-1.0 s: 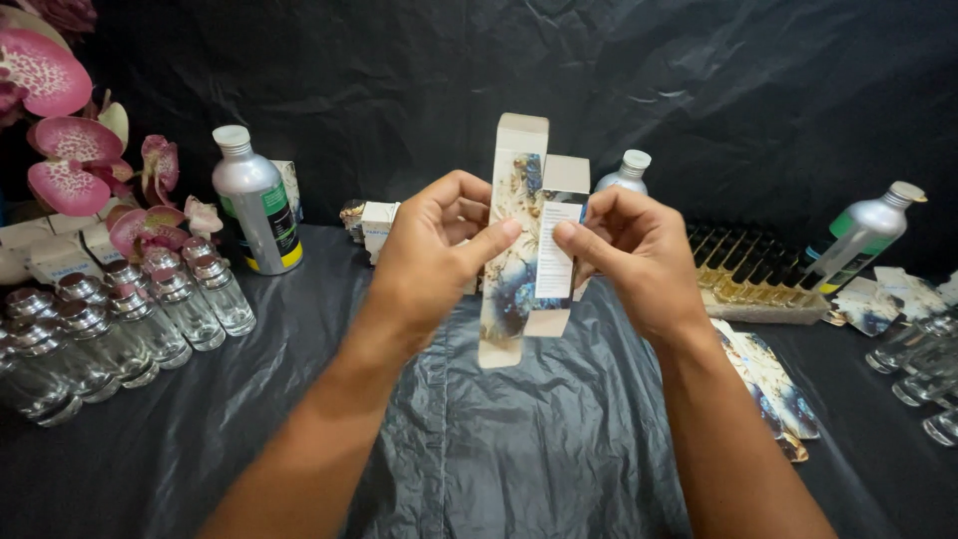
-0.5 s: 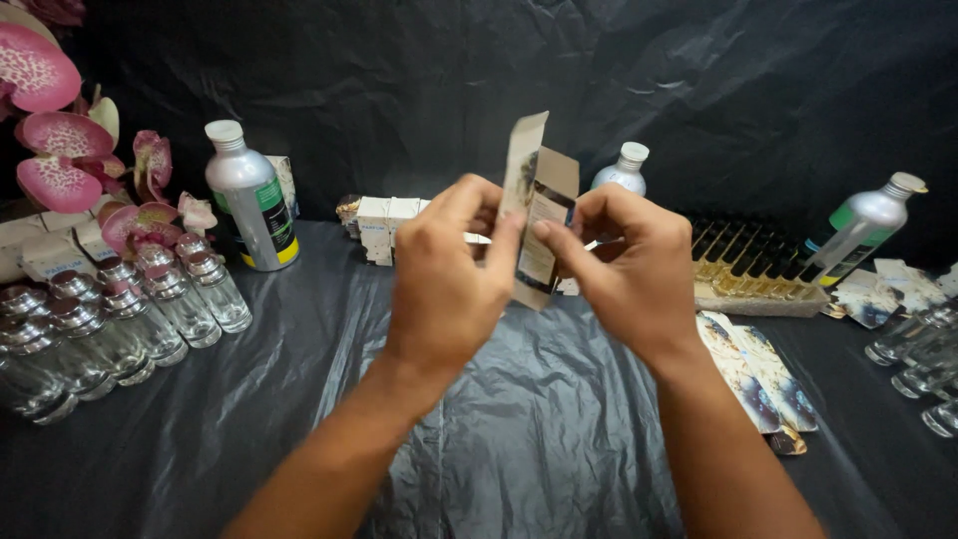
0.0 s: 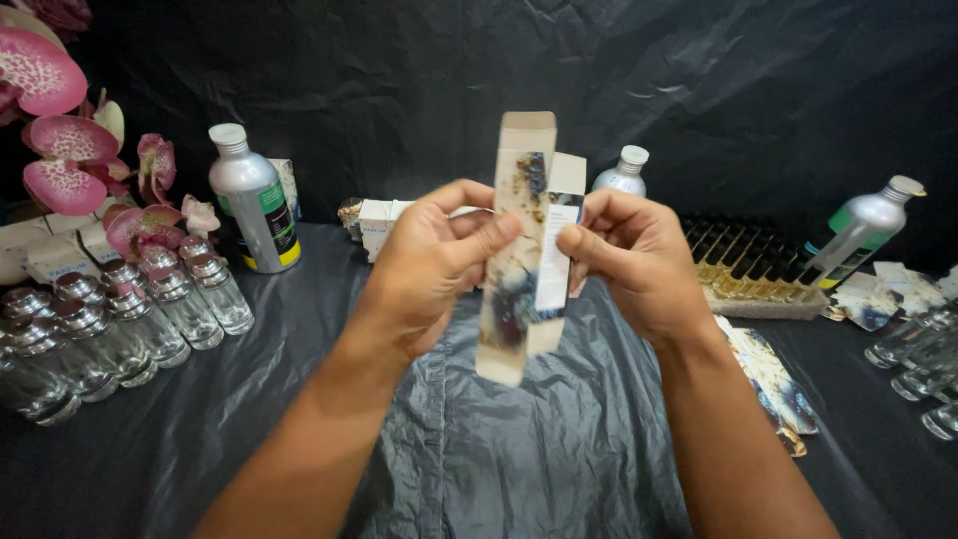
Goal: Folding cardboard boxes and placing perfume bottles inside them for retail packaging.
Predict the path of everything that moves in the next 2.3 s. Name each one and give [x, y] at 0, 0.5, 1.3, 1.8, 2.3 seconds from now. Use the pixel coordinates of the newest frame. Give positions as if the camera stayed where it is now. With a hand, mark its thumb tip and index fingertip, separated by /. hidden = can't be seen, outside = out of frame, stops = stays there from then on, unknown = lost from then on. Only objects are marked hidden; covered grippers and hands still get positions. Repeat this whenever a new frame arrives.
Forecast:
marble-patterned cardboard perfume box: [528, 250] [517, 240] [520, 265] [553, 294] [555, 307]
left hand: [530, 215]/[523, 205] [502, 218]/[486, 217] [539, 277]/[522, 229] [558, 322]/[548, 276] [567, 337]/[555, 287]
right hand: [556, 229]/[565, 231] [538, 248]/[547, 190] [538, 289]/[546, 214] [592, 197]/[576, 211] [555, 243]/[557, 227]

